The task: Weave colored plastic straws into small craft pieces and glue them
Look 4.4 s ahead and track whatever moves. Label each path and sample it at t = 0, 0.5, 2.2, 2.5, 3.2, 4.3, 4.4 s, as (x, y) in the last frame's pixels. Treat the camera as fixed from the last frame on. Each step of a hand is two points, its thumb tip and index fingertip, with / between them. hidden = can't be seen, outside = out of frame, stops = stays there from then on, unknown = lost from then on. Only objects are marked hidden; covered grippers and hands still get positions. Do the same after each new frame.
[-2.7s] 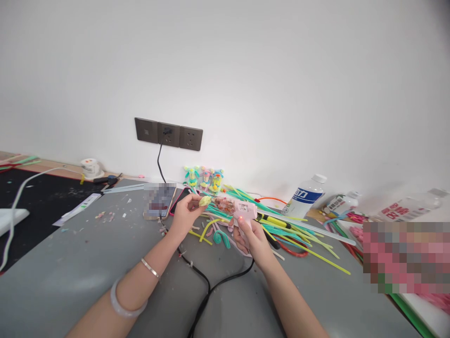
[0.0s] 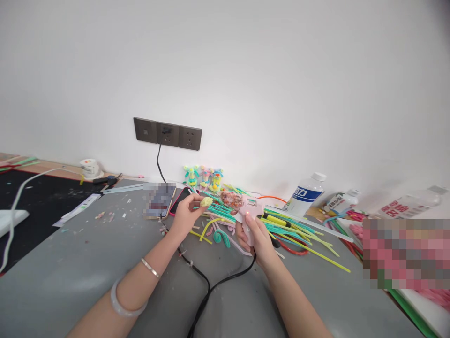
pink hot glue gun: (246, 207) (243, 209) (236, 195) (118, 205) (111, 236) stops
yellow woven craft piece: (207, 202) (204, 199) (210, 200) (209, 199) (206, 196) (224, 198) (224, 198)
right hand: (246, 213)/(238, 226) (243, 216)/(231, 227) (243, 199)/(231, 204) (123, 223)/(135, 189) (176, 232)/(178, 232) (219, 204)/(220, 203) (221, 204)/(221, 202)

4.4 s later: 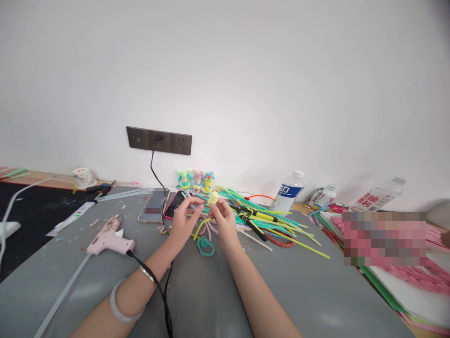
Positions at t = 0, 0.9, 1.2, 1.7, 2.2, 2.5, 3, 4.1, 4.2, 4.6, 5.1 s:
left hand: (202, 206)/(203, 206) (203, 206)/(208, 208) (201, 203)/(203, 218) (195, 198)/(199, 203) (183, 192)/(196, 187) (208, 209)/(207, 208) (189, 197)/(192, 205) (201, 204)/(200, 208) (198, 201)/(196, 206) (191, 200)/(192, 202) (197, 203)/(202, 201)
right hand: (211, 203)/(212, 203) (218, 201)/(216, 204) (217, 202)/(216, 205) (221, 200)/(219, 205) (222, 200)/(221, 206) (216, 202)/(217, 205) (217, 203)/(216, 207) (217, 204)/(216, 210) (220, 201)/(220, 207) (223, 199)/(225, 199) (211, 207)/(216, 205)

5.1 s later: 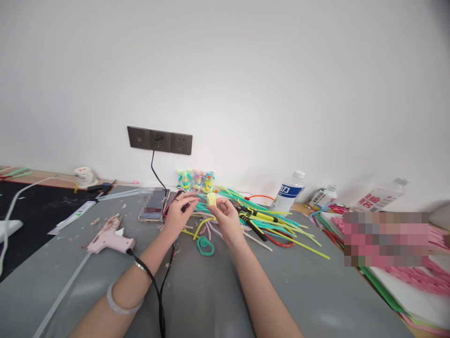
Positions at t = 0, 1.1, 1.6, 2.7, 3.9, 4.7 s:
yellow woven craft piece: (212, 199) (203, 202) (211, 213) stops
teal looped craft piece: (205, 245) (206, 244) (223, 219) (222, 218) (222, 217) (219, 218)
left hand: (197, 202)/(201, 201) (203, 208)/(204, 204) (211, 216)/(214, 217) stops
right hand: (211, 206)/(216, 204) (207, 245)/(208, 242) (218, 218)/(219, 214) (217, 211)/(219, 215) stops

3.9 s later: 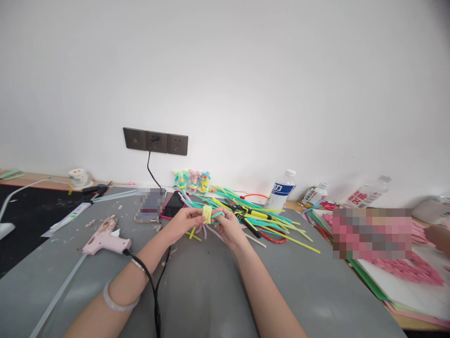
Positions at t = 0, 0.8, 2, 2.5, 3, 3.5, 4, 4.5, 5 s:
teal looped craft piece: (217, 215) (214, 217) (214, 206) (213, 206) (213, 208) (213, 212) (214, 217) (216, 216) (230, 201)
left hand: (207, 219)/(211, 217) (206, 216)/(209, 217) (204, 213)/(208, 211) (205, 216)/(209, 214) (206, 218)/(209, 219) (208, 224)/(210, 224) (209, 226)/(210, 229) (208, 223)/(209, 223) (203, 216)/(203, 216)
right hand: (211, 213)/(215, 214) (213, 211)/(213, 214) (211, 214)/(212, 214) (211, 214)/(213, 217) (213, 216)/(215, 217) (213, 219)/(216, 223) (213, 221)/(216, 226) (215, 217)/(224, 225) (227, 205)/(234, 215)

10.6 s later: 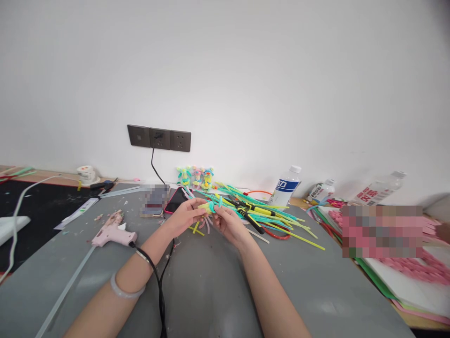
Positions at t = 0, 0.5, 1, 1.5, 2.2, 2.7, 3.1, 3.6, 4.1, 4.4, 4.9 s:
yellow woven craft piece: (205, 207) (205, 207) (204, 207) (205, 208) (202, 205) (203, 207) (209, 212) (212, 224) (215, 234) stops
teal looped craft piece: (214, 205) (215, 206) (216, 206) (217, 208) (215, 205) (217, 207) (221, 216) (225, 237) (228, 246) stops
left hand: (207, 210)/(208, 204) (207, 210)/(208, 205) (207, 211)/(209, 206) (208, 212)/(208, 207) (206, 209)/(203, 206) (206, 212)/(202, 200) (209, 215)/(207, 205) (211, 227)/(217, 219) (214, 237)/(218, 231) (214, 237)/(215, 234) (215, 237)/(215, 237)
right hand: (214, 206)/(217, 214) (214, 206)/(218, 216) (215, 206)/(217, 211) (215, 208)/(216, 212) (218, 205)/(217, 202) (216, 213)/(217, 205) (219, 218)/(220, 217) (215, 227)/(220, 231) (217, 232)/(222, 233) (217, 231)/(218, 234) (216, 233)/(217, 236)

